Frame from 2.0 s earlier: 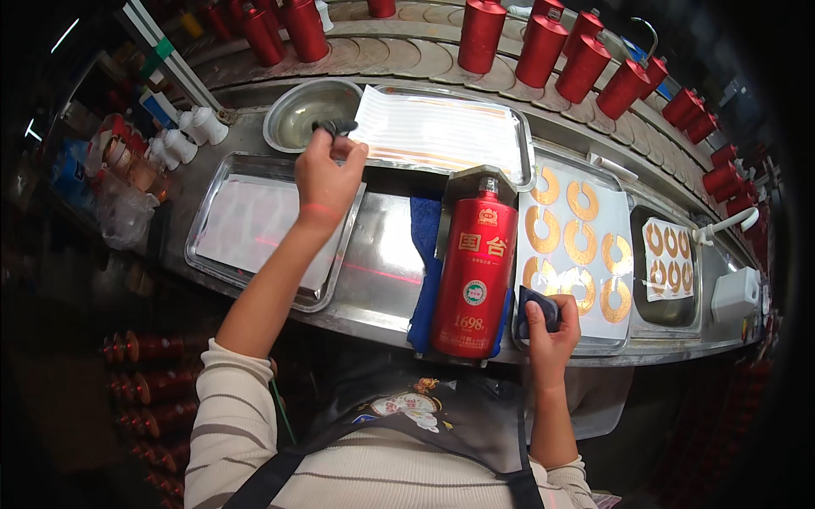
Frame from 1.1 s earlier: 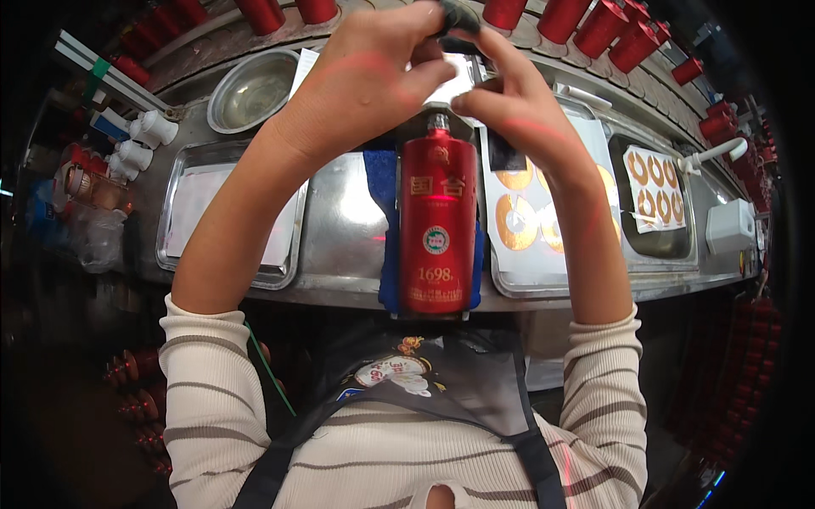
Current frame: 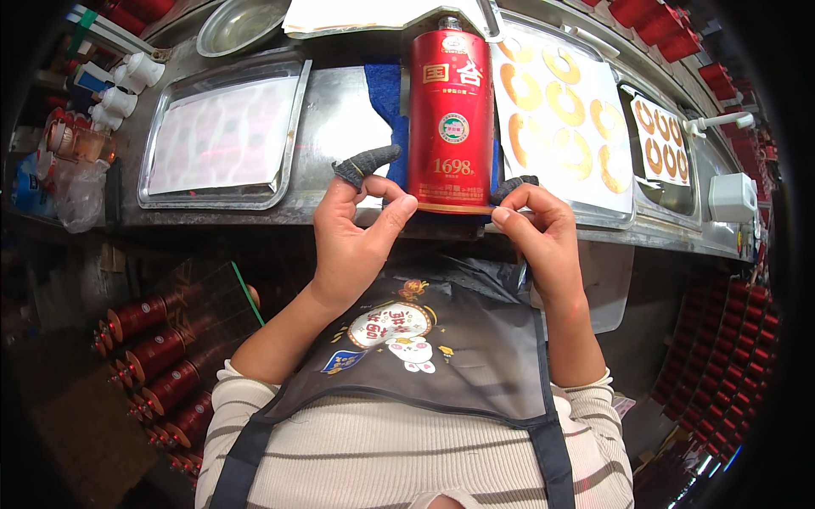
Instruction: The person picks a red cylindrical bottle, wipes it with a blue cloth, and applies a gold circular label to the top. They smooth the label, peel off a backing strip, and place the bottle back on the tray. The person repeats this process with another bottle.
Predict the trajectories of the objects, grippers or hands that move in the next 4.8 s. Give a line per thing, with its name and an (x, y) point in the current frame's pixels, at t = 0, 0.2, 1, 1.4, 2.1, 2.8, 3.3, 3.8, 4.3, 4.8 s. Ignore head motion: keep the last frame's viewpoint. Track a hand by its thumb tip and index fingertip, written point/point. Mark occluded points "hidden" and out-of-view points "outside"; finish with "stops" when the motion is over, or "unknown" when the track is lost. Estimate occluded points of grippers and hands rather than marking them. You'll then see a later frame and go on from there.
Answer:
thin gold label strip: (453, 209) (453, 209) (441, 210) (454, 210) (457, 211) (461, 212) (449, 211) (470, 209) stops
left hand: (409, 206)/(390, 155) (409, 203)/(391, 152) (387, 191)/(382, 155) (431, 200)/(403, 130) (434, 204)/(406, 132) (445, 219)/(411, 139) (463, 219)/(423, 137) (416, 227)/(416, 179) (429, 249)/(408, 247) (430, 253)/(437, 206)
right hand: (495, 214)/(499, 223) (493, 213)/(498, 222) (488, 210)/(496, 218) (469, 208)/(494, 214) (476, 206)/(497, 211) (480, 203)/(498, 207) (497, 203)/(509, 204) (502, 196)/(506, 199) (501, 198)/(514, 202) (489, 198)/(502, 206)

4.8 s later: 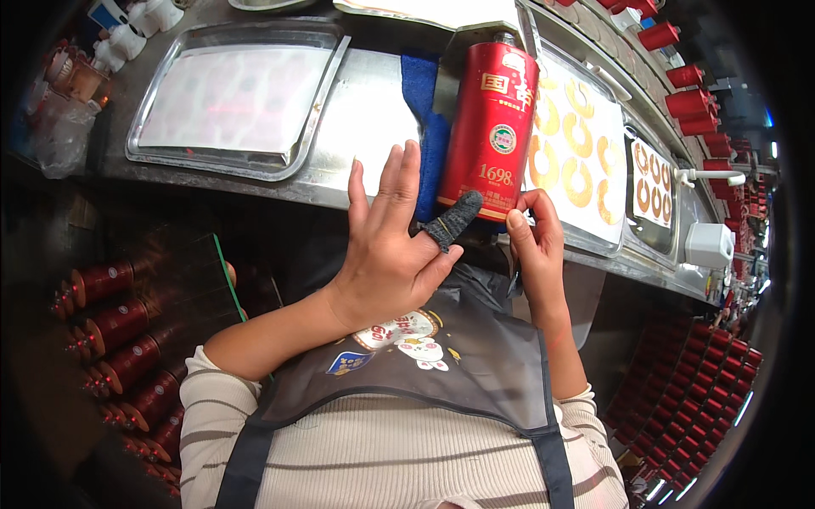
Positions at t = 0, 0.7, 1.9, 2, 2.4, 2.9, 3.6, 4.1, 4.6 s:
thin gold label strip: (489, 215) (484, 212) hidden hidden (475, 218) (501, 220) (474, 219) stops
small dark scraper card: (514, 282) hidden hidden hidden (558, 293) (537, 283) hidden hidden (529, 288)
left hand: (442, 253)/(458, 209) (472, 218)/(497, 162) (483, 235)/(470, 223) (487, 224)/(490, 203) (423, 242)/(428, 202) (455, 233)/(488, 217) (421, 235)/(430, 205) (475, 228)/(485, 217) (422, 232)/(432, 197)
right hand: (507, 209)/(515, 219) (499, 229)/(507, 220) (518, 221)/(521, 214) (515, 220)/(517, 210) (530, 240)/(528, 238) (512, 223)/(517, 229) (517, 225)/(521, 233) (508, 223)/(508, 228) (505, 230)/(512, 235)

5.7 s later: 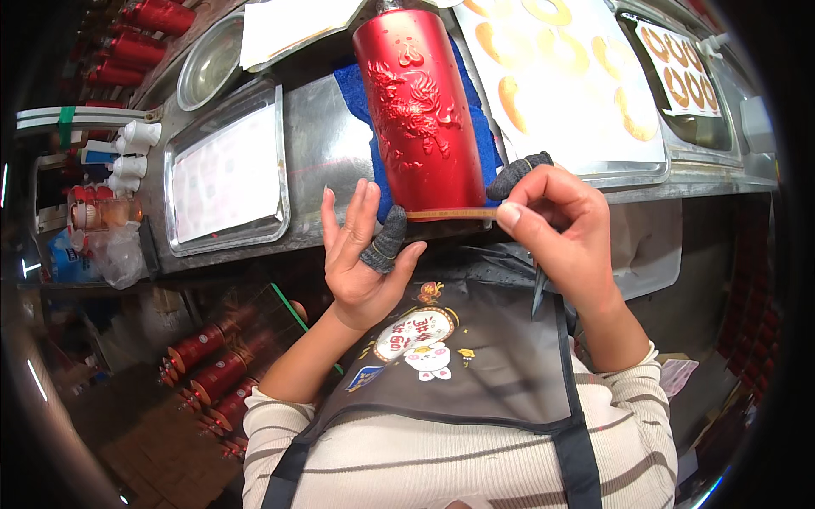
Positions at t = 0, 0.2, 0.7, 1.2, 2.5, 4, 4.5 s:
red cylindrical bottle: (420, 112) (420, 112) (419, 109) (418, 113) (406, 113) (402, 115) (396, 99)
thin gold label strip: (452, 214) (454, 208) (453, 207) (441, 213) (446, 211) (399, 213) (448, 192)
small dark scraper card: (539, 289) (537, 266) (534, 260) hidden hidden hidden hidden
left hand: (415, 244)/(397, 215) (416, 242)/(403, 215) (442, 221)/(465, 194) (416, 246)/(389, 203) (402, 240)/(389, 200) (408, 232)/(418, 202) (423, 207)/(440, 154)
right hand: (501, 209)/(511, 214) (503, 196)/(511, 205) (498, 192)/(505, 198) (440, 221)/(483, 167) (430, 218)/(471, 159) (453, 192)/(460, 161) (497, 205)/(488, 180)

